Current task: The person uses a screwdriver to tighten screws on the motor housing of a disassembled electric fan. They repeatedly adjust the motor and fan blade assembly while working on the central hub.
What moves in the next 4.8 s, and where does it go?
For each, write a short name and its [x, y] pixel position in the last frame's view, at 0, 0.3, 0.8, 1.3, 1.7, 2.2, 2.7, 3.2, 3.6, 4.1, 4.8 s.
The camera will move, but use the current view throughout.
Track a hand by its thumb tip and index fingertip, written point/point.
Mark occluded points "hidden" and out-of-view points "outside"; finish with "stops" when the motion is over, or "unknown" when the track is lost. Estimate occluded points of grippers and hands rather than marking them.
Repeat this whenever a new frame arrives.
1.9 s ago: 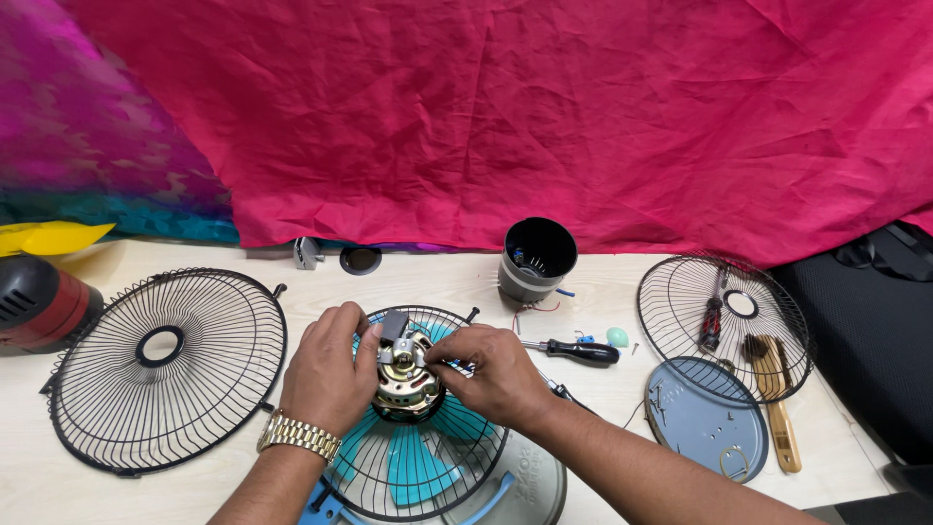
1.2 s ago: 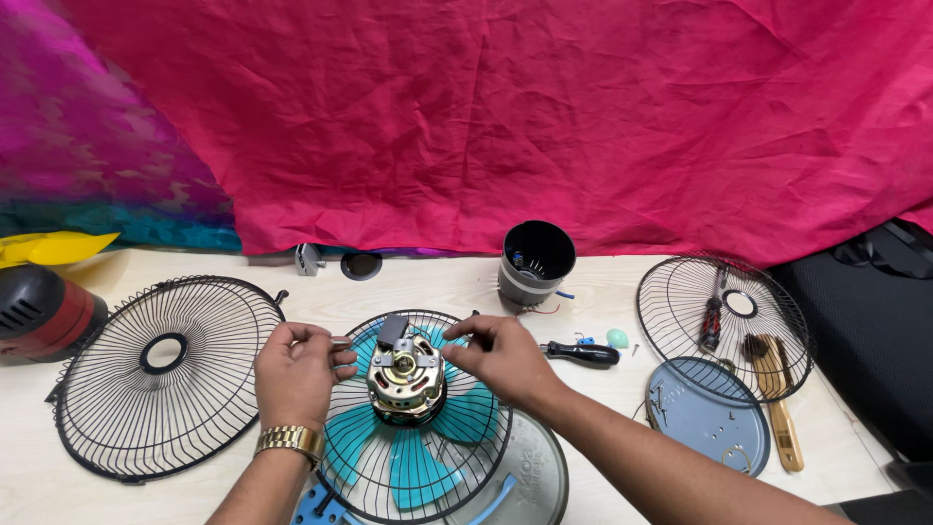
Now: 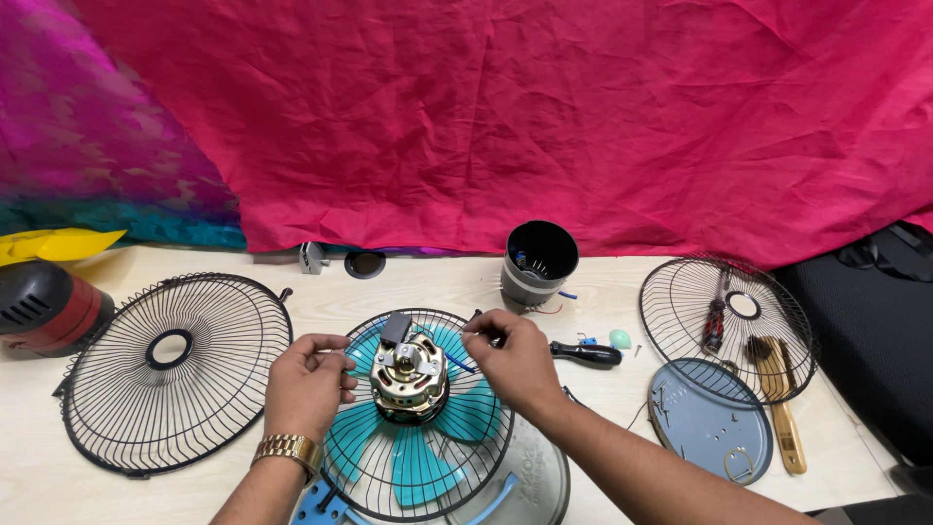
large black-handled screwdriver: [569, 395] [569, 395] [569, 395] [568, 384] [582, 366] [452, 268] [374, 277] [352, 277] [346, 286] [301, 273] [330, 278]
left hand: [343, 348]/[349, 339] [454, 341]/[451, 327] [388, 332]/[369, 306] [362, 354]/[354, 355] [375, 353]/[369, 355] [401, 367]/[374, 342] [401, 367]/[378, 348] [408, 342]/[380, 359] [414, 350]/[390, 356] [418, 353]/[406, 348] [427, 354]/[417, 354]
right hand: [465, 338]/[466, 336] [495, 317]/[470, 345] [598, 374]/[591, 366] [564, 407]/[570, 384] [578, 381]/[577, 362] [455, 281]/[480, 250] [390, 281]/[417, 243] [373, 286]/[394, 243] [374, 297]/[392, 253] [349, 289]/[339, 264] [371, 302]/[404, 267]

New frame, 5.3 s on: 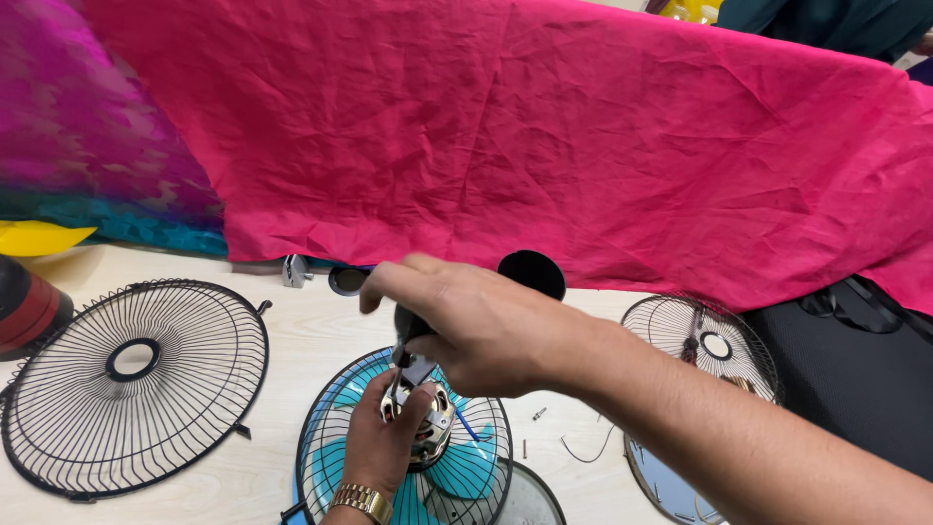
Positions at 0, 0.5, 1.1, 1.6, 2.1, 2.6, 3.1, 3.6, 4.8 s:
large black-handled screwdriver: [407, 335] [427, 319] [411, 336] [416, 329] [425, 323] [424, 319] [431, 327] [421, 334] [435, 325]
left hand: [432, 382]/[413, 379] [435, 382]/[416, 376] [434, 384]/[414, 376] [438, 385]/[419, 373] [439, 383]/[414, 372] [437, 384]/[423, 377] [436, 381]/[417, 378] [439, 386]/[416, 376] [455, 406]/[410, 371]
right hand: [402, 357]/[377, 308] [407, 324]/[448, 295] [387, 346]/[395, 288] [408, 346]/[394, 289] [406, 351]/[395, 284] [406, 335]/[423, 279] [433, 338]/[412, 295] [422, 351]/[401, 311] [455, 341]/[422, 299]

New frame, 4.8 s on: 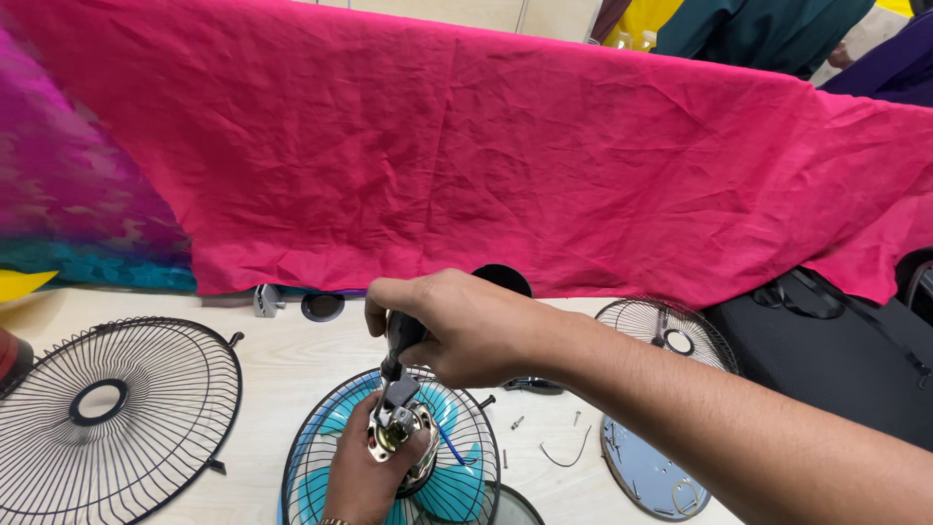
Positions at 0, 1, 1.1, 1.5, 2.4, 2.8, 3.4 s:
large black-handled screwdriver: [398, 347] [390, 342] [389, 351] [390, 343] [403, 344] [393, 350] [506, 288]
right hand: [418, 361]/[384, 323] [369, 356]/[400, 323] [366, 357]/[411, 323] [379, 357]/[397, 320] [388, 358]/[395, 313] [393, 373]/[378, 322] [518, 291]/[526, 291]

